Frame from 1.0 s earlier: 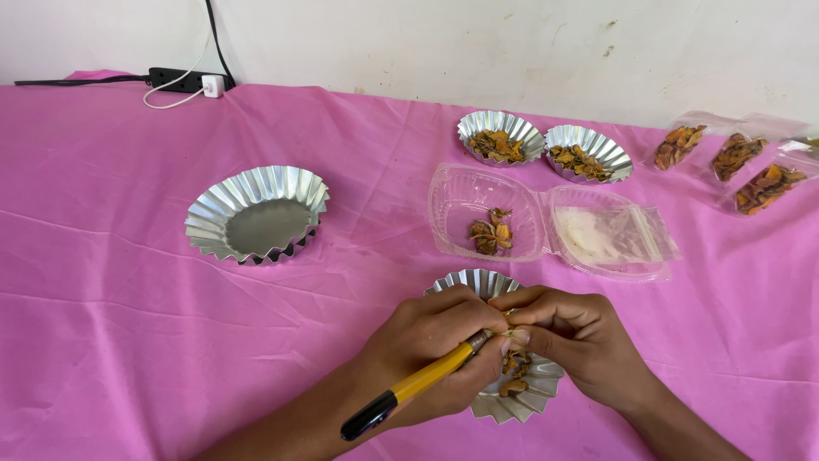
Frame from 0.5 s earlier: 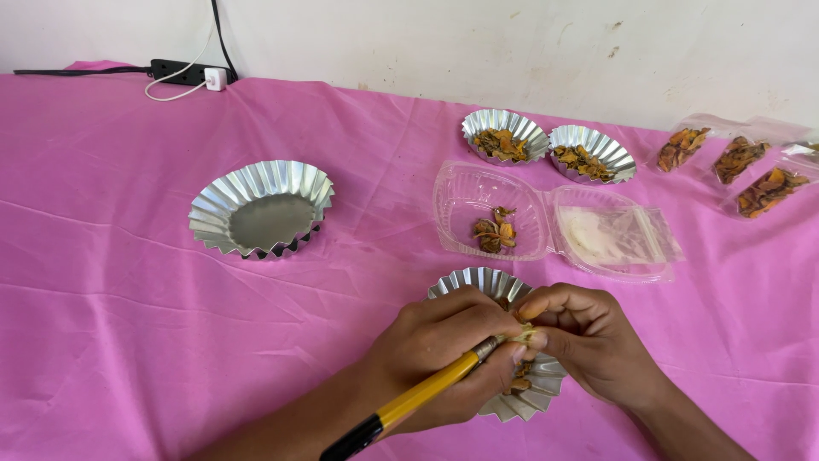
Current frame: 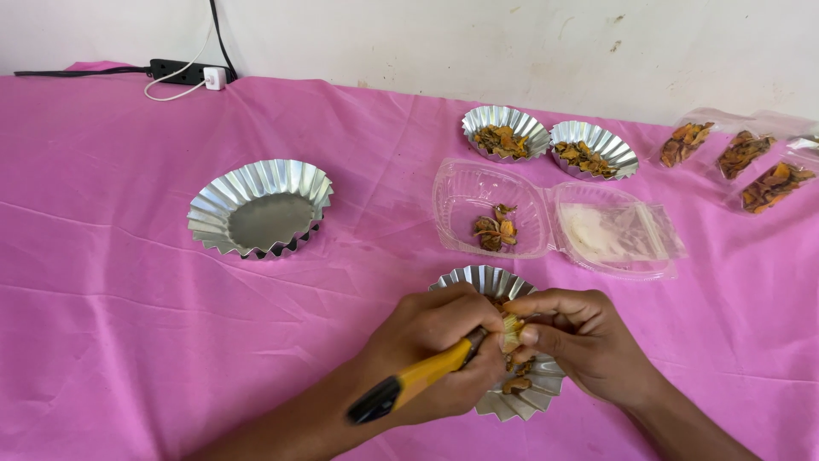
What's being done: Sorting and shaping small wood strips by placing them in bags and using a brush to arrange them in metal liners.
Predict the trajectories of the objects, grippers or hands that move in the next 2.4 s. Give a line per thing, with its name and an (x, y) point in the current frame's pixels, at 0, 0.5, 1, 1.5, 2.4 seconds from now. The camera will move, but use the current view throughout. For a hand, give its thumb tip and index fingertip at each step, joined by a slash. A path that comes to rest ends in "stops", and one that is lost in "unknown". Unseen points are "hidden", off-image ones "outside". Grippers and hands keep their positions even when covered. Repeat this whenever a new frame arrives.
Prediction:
left hand: (489, 333)/(497, 330) (492, 338)/(493, 340) (507, 336)/(511, 327) (496, 343)/(503, 340) (491, 314)/(499, 308)
right hand: (526, 336)/(507, 308) (534, 334)/(521, 306) (530, 336)/(517, 310) (532, 328)/(520, 302) (511, 298)/(506, 286)

